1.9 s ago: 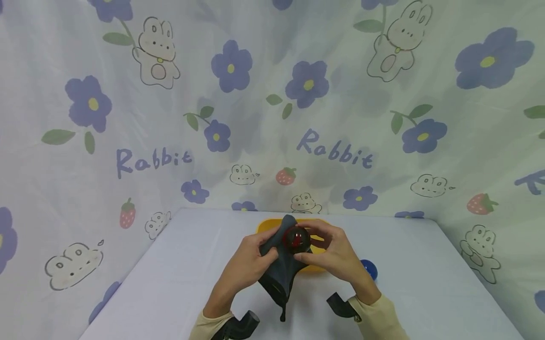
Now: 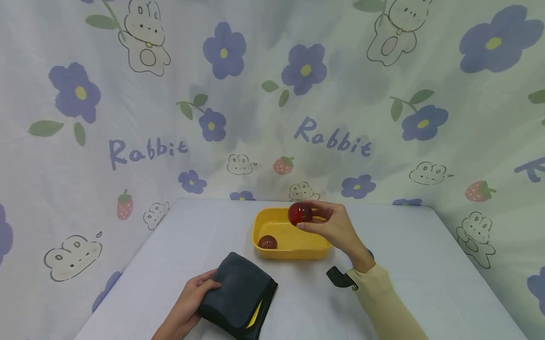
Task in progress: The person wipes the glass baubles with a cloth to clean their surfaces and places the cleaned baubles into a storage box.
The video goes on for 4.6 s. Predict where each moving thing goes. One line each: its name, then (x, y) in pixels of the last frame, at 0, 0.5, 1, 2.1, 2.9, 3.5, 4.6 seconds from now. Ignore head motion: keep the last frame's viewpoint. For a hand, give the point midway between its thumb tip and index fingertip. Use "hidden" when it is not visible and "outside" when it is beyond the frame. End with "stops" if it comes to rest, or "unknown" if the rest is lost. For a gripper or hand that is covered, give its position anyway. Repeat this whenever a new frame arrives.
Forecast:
red glass bauble: (300, 214) (293, 218) (288, 226) (287, 241) stops
blue glass bauble: (370, 257) (370, 257) (370, 257) (370, 257) (370, 257) (370, 257) (357, 254)
right hand: (291, 216) (283, 219) (279, 227) (279, 243) (294, 223) (342, 222) (354, 260)

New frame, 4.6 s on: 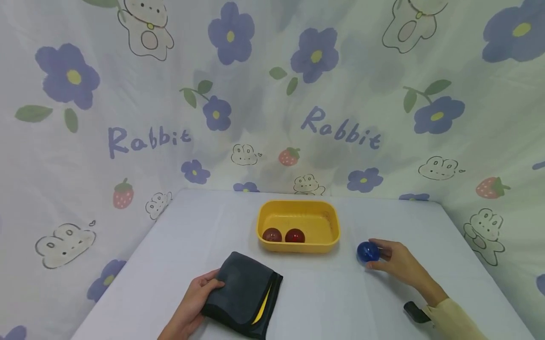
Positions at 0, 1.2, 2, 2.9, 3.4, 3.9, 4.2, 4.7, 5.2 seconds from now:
blue glass bauble: (368, 252) (356, 241) (333, 217) (317, 221) (307, 229) (308, 226) (310, 223) (315, 218) (313, 219)
dark gray cleaning cloth: (243, 293) (250, 269) (273, 224) (297, 227) (291, 230) (294, 238) (294, 238) (297, 239) (293, 233)
left hand: (215, 277) (228, 249) (250, 208) (289, 221) (288, 222) stops
right hand: (360, 255) (348, 243) (325, 219) (305, 224) (294, 232) (299, 230) (300, 226) (304, 219) (302, 221)

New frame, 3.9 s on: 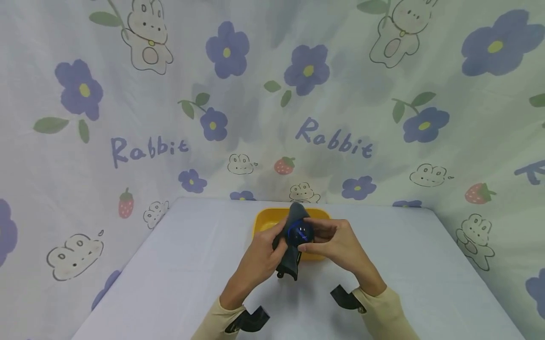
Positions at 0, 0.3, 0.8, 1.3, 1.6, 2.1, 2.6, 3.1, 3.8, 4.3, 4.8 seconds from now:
right hand: (293, 236) (294, 232) (297, 226) (296, 227) (294, 231) (288, 240) (288, 236) (291, 230) (294, 228) (291, 234) (288, 240)

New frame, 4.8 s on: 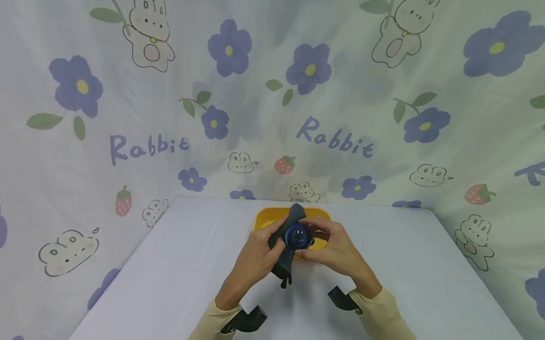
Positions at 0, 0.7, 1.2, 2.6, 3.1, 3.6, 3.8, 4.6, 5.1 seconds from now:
blue glass bauble: (298, 237) (302, 227) (306, 226) (297, 237) (298, 231) (302, 227) (302, 226) (302, 232) (297, 239)
right hand: (289, 239) (292, 230) (297, 227) (288, 239) (289, 233) (293, 228) (293, 228) (291, 234) (288, 241)

